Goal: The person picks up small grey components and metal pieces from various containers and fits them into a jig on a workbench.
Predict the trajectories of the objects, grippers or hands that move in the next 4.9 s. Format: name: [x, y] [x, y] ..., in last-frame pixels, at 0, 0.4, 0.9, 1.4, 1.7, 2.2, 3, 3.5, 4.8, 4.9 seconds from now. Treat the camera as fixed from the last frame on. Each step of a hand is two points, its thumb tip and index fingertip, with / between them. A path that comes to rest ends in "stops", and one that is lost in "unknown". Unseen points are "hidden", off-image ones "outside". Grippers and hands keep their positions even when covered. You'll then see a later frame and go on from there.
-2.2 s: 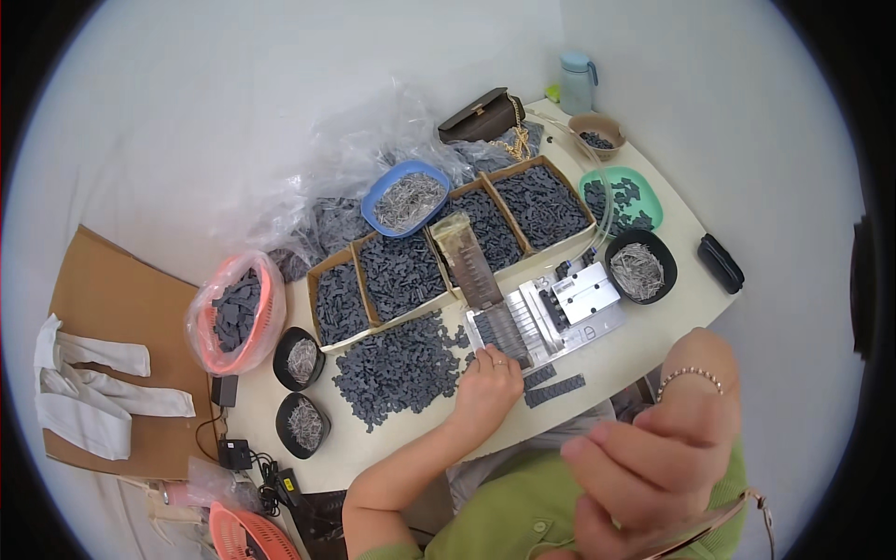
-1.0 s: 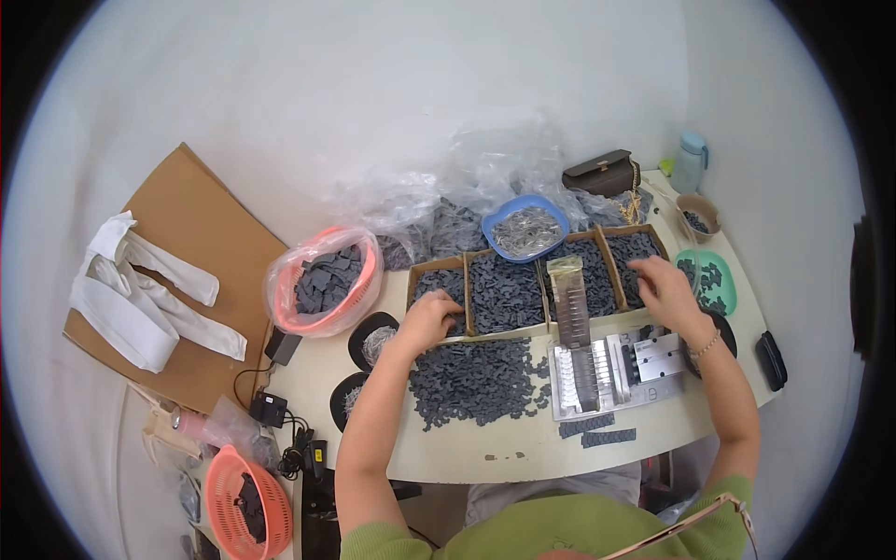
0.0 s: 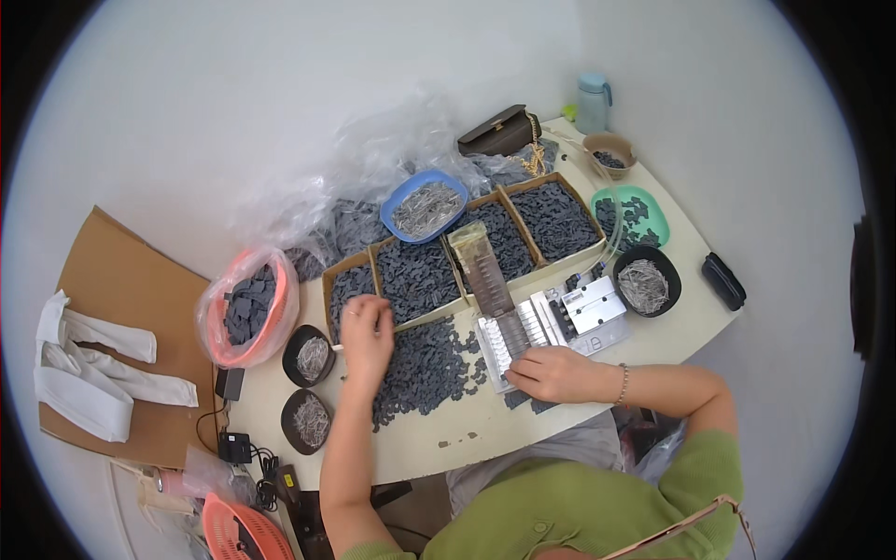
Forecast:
left hand: [389, 316]/[387, 307] [502, 389]/[505, 370] [509, 393]/[514, 379] [427, 285]/[424, 280] [437, 286]/[431, 282] [501, 383]/[509, 365] [469, 344]/[469, 336] [487, 354]/[490, 345] [459, 355]/[453, 348] [456, 351]/[451, 346]
right hand: [528, 383]/[520, 376] [519, 384]/[519, 374] [550, 213]/[546, 210] [524, 315]/[516, 307] [514, 370]/[509, 363] [520, 274]/[516, 269] [518, 345]/[503, 336] [515, 375]/[507, 360] [507, 340]/[492, 335] [509, 346]/[504, 337]

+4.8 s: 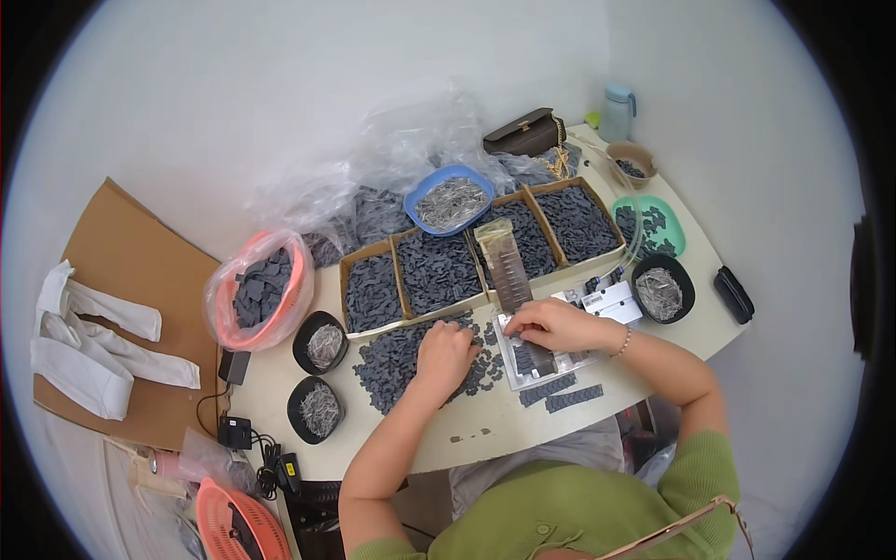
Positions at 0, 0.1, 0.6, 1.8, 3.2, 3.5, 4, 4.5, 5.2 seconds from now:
left hand: [474, 350]/[469, 343] [472, 347]/[467, 341] [499, 335]/[505, 327] [497, 363]/[495, 350] [488, 344]/[491, 333] [512, 340]/[513, 324] [481, 356]/[479, 340] [310, 409]/[304, 406] [300, 407]/[297, 407]
right hand: [525, 338]/[510, 332] [526, 344]/[521, 335] [533, 352]/[523, 340] [537, 348]/[523, 334] [520, 334]/[513, 326] [559, 295]/[555, 286] [645, 227]/[645, 221] [630, 220]/[626, 210] [657, 235]/[655, 231]

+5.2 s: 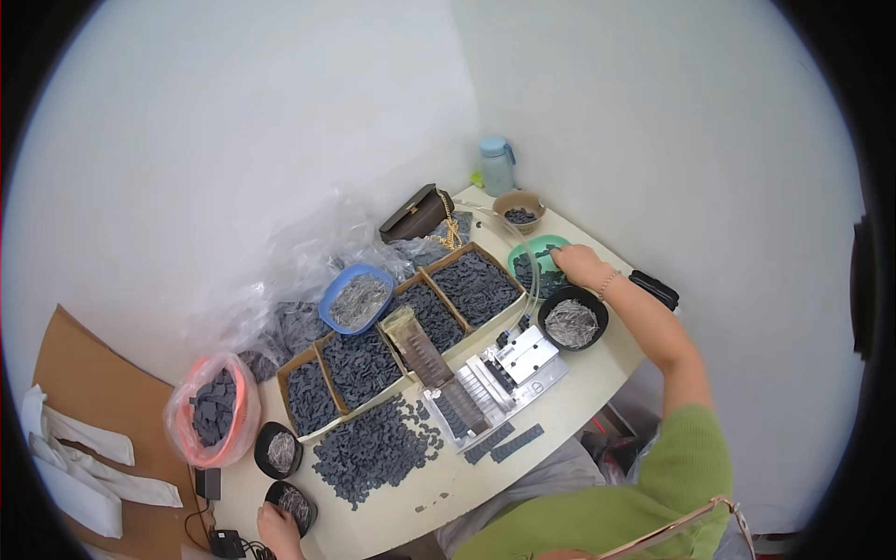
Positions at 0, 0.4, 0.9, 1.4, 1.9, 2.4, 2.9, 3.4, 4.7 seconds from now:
left hand: [279, 512]/[276, 512] [281, 505]/[279, 507] [420, 458]/[416, 457] [471, 427]/[468, 424] [484, 444]/[471, 413] [392, 442]/[362, 413] [289, 457]/[289, 457] [358, 426]/[355, 427] [471, 424]/[449, 392]
right hand: [564, 266]/[561, 263] [565, 261]/[560, 257] [451, 395]/[448, 389] [543, 329]/[532, 320] [572, 319]/[569, 313] [490, 422]/[477, 418] [384, 302]/[382, 297] [381, 300]/[380, 298] [475, 403]/[464, 386]

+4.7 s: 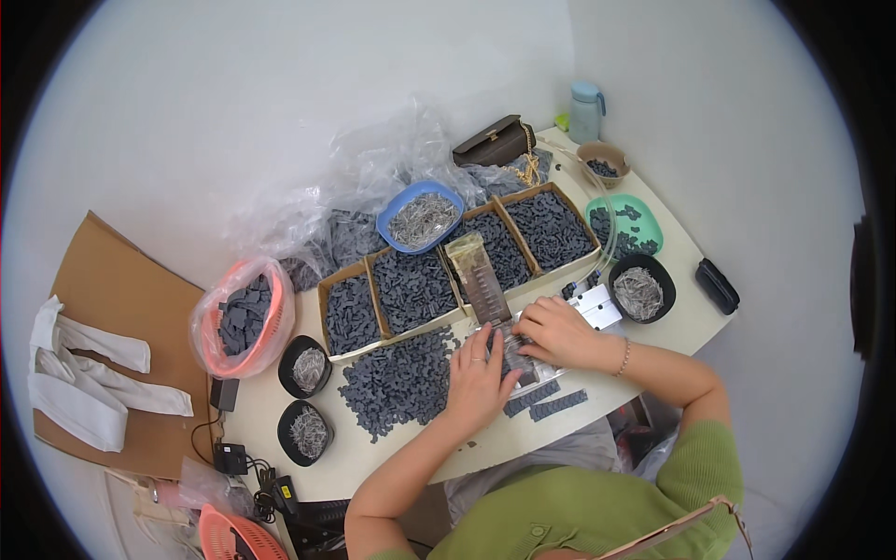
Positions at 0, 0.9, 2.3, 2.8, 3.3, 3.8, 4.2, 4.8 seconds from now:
hinged translucent jig lid: [477, 280] [477, 280] [477, 280] [477, 280] [477, 280] [511, 358] [511, 354] [490, 357]
left hand: [514, 374]/[500, 336] [494, 379]/[506, 348] [520, 396]/[513, 357] [530, 400]/[512, 358] [513, 391]/[495, 350] [465, 370]/[456, 343] [487, 388]/[504, 365] [476, 392]/[485, 367]
right hand: [523, 353]/[517, 332] [528, 348]/[511, 331] [529, 354]/[521, 346] [521, 346]/[520, 338] [457, 224]/[459, 213] [535, 402]/[523, 396] [533, 409]/[519, 402] [519, 406]/[511, 404]

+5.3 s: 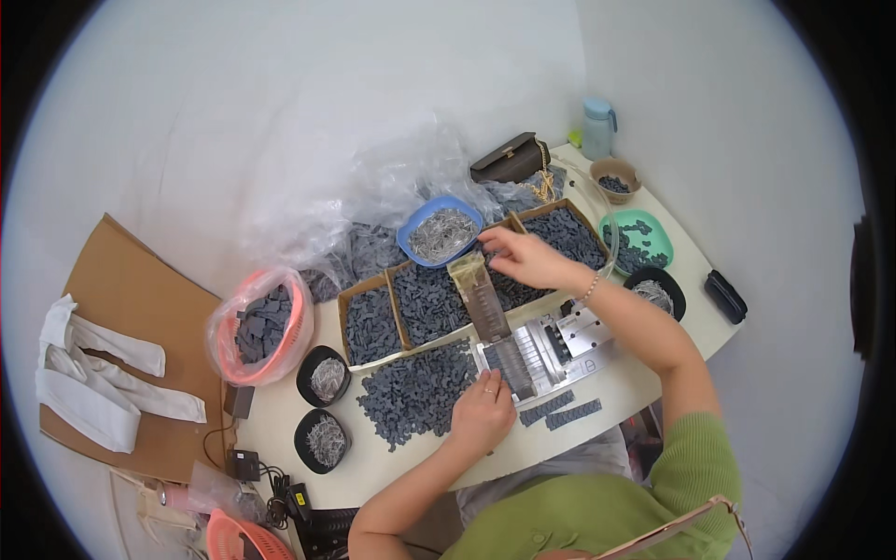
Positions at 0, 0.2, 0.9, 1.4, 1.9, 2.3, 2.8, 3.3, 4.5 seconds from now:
assembled grey link strip: [497, 368] [494, 369] [300, 299] hidden hidden hidden hidden hidden hidden
small grey link piece: hidden hidden hidden [554, 256] [562, 228] [566, 218] [554, 229] [607, 162] hidden
left hand: [505, 400]/[503, 384] [503, 396]/[501, 386] [284, 299]/[292, 308] [337, 329]/[321, 309] [427, 365]/[419, 342] [476, 364]/[473, 339] [553, 249]/[550, 232] [537, 254]/[538, 240] [556, 323]/[584, 270]
right hand: [495, 259]/[488, 241] [570, 247]/[562, 234] [565, 272]/[554, 259] [562, 262]/[553, 254] [565, 228]/[558, 227] [570, 218]/[563, 216] [560, 225]/[552, 224] [607, 163]/[602, 161] [567, 257]/[558, 249]

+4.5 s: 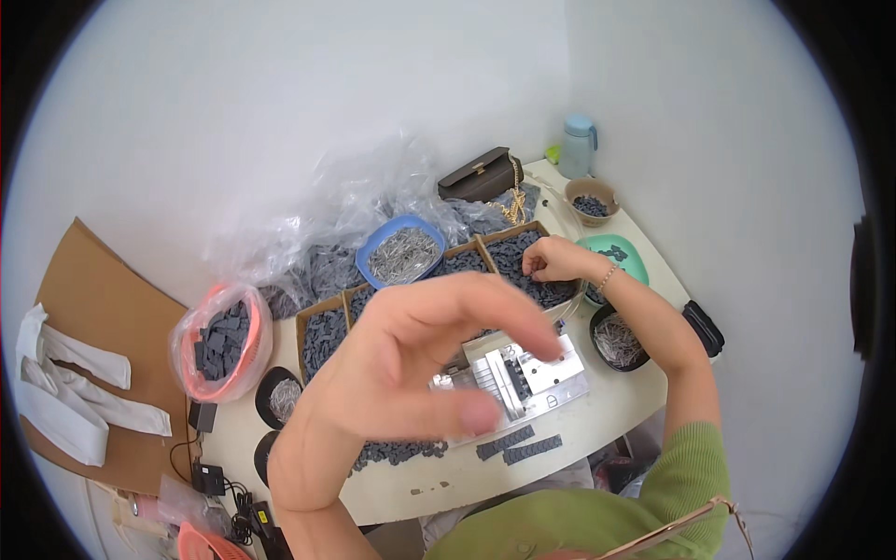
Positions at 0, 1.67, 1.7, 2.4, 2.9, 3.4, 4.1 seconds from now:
small grey link piece: hidden [468, 296] [468, 296] [512, 224] hidden hidden hidden
left hand: [486, 427]/[533, 355] [435, 423]/[440, 415] [435, 423]/[440, 415] [429, 422]/[435, 416] [429, 423]/[434, 417] [407, 423]/[410, 417] [341, 322]/[340, 311]
right hand: [534, 281]/[526, 272] [477, 301]/[472, 295] [476, 297]/[472, 293] [521, 218]/[512, 216] [601, 186]/[594, 176] [488, 248]/[484, 241] [522, 285]/[522, 271]

